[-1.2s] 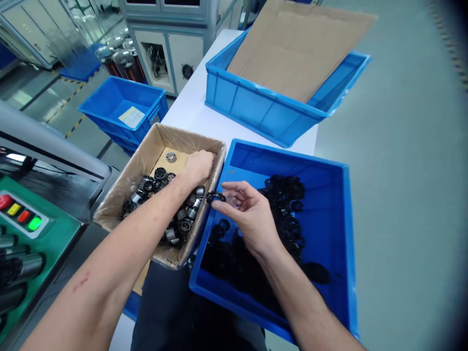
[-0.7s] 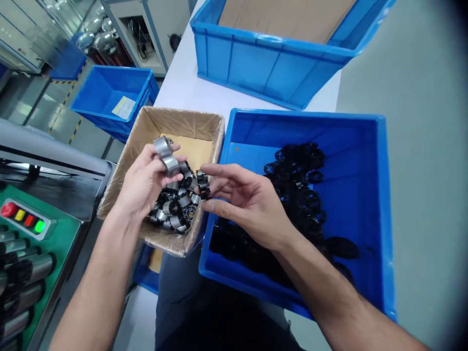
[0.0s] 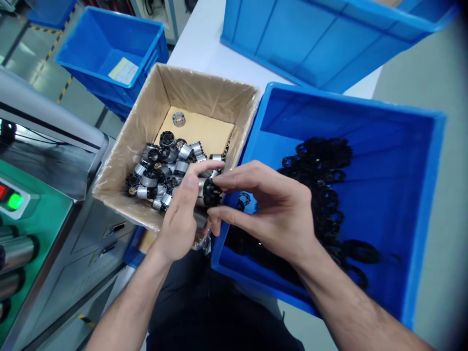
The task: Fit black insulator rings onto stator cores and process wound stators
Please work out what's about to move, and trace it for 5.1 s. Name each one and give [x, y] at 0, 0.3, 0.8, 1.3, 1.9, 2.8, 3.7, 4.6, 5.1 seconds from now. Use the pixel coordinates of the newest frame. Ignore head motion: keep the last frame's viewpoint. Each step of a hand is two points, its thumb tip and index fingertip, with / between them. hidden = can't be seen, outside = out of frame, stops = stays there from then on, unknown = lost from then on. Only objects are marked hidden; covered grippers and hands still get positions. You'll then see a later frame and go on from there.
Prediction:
silver stator core: [203, 191] [204, 197] [190, 199] [189, 193] [196, 201] [204, 198] [183, 191] hidden hidden
silver stator core: [200, 219] hidden hidden hidden [192, 223] [198, 220] hidden [198, 194] [203, 195]
black insulator ring: [212, 192] [212, 198] [195, 217] hidden hidden hidden [175, 194] hidden hidden
black insulator ring: hidden hidden hidden [273, 174] [273, 183] [213, 197] [194, 186] hidden hidden
black insulator ring: hidden hidden hidden hidden hidden [240, 191] [248, 174] [208, 194] [211, 194]
left hand: [189, 169]/[216, 169] [192, 177]/[223, 183] [198, 169]/[203, 187] [204, 170]/[205, 179] [187, 179]/[208, 193] [195, 177]/[219, 171] [205, 198]/[191, 172] [188, 175]/[211, 180] [194, 182]/[217, 178]
right hand: [205, 211]/[212, 188] [203, 219]/[211, 195] [258, 163]/[259, 151] [266, 182]/[265, 170] [257, 188]/[260, 181] [215, 190]/[215, 190] [235, 168]/[229, 156] [211, 191]/[207, 186] [220, 186]/[207, 189]

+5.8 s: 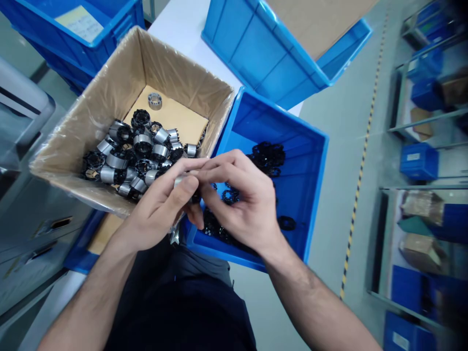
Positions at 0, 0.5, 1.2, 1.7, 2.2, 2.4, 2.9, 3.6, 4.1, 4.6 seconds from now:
silver stator core: [183, 183] [157, 177] [187, 178] [186, 173] [170, 173] [151, 166] hidden hidden hidden hidden
silver stator core: [155, 100] [155, 100] [155, 100] [155, 100] [155, 100] [155, 100] [164, 113] [196, 157] [186, 161] [186, 172]
black insulator ring: [196, 192] [149, 184] hidden hidden [159, 172] [140, 166] hidden hidden hidden hidden
black insulator ring: hidden hidden [220, 180] [195, 174] [186, 173] [163, 166] hidden hidden hidden hidden
black insulator ring: hidden hidden [236, 181] [207, 177] [217, 165] [220, 161] [216, 155] [221, 157] [207, 160] [194, 173]
black insulator ring: hidden hidden [218, 153] [206, 150] [203, 153] [235, 142] [239, 135] [249, 156] [234, 161] [222, 172]
left hand: [202, 176]/[213, 173] [177, 159]/[174, 183] [176, 158]/[197, 166] [178, 156]/[201, 147] [198, 176]/[188, 164] [172, 163]/[163, 163] [159, 107]/[157, 90] [183, 129]/[194, 152] [174, 142]/[193, 157] [181, 147]/[198, 165]
right hand: [210, 179]/[203, 182] [208, 196]/[205, 186] [215, 176]/[211, 166] [198, 174]/[198, 167] [197, 172]/[186, 165] [215, 162]/[215, 145] [215, 164]/[214, 152] [209, 192]/[228, 129] [192, 193]/[210, 148] [189, 195]/[195, 161]

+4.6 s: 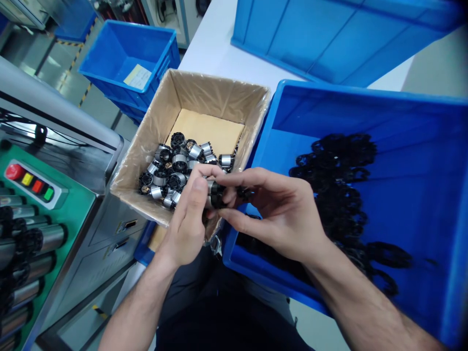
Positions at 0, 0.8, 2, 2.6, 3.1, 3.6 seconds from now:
silver stator core: [209, 193] [190, 189] [212, 193] [209, 191] [173, 204] hidden
black insulator ring: [217, 194] [198, 187] hidden hidden [164, 207] hidden
black insulator ring: [246, 193] [252, 176] [220, 196] [220, 194] [183, 204] hidden
left hand: [202, 171]/[225, 183] [176, 164]/[210, 177] [204, 178]/[227, 181] [220, 186]/[232, 177] [178, 212]/[181, 195] outside/[165, 329]
right hand: [214, 215]/[214, 185] [232, 197]/[225, 159] [226, 188]/[209, 182] [220, 192]/[214, 200] [234, 177]/[220, 174] [203, 218]/[203, 207]

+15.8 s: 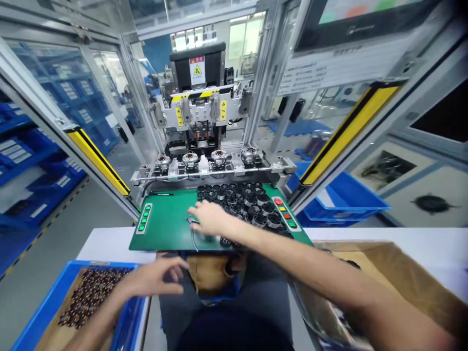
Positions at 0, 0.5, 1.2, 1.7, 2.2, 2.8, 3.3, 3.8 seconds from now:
copper-wound stator: [163, 160] [162, 160] [161, 178] [163, 207] hidden hidden [165, 212] [156, 217]
copper-wound stator: [190, 157] [188, 157] [178, 177] [173, 212] [173, 212] [173, 212] [173, 212] [161, 214]
copper-wound stator: [249, 152] [249, 152] [249, 152] [249, 151] [249, 150] [248, 144] [191, 225] [164, 217]
left hand: [186, 287]/[188, 267] [166, 165]/[162, 160] [163, 181]/[160, 184] [179, 183]/[178, 177] [223, 158]/[219, 152] [225, 154]/[222, 147] [170, 219]/[168, 216] [161, 222]/[159, 214]
right hand: [189, 225]/[190, 214] [187, 167]/[190, 161] [178, 184]/[180, 181] [203, 167]/[204, 162] [246, 161]/[248, 158] [249, 153]/[250, 155] [189, 235]/[185, 222] [159, 224]/[163, 215]

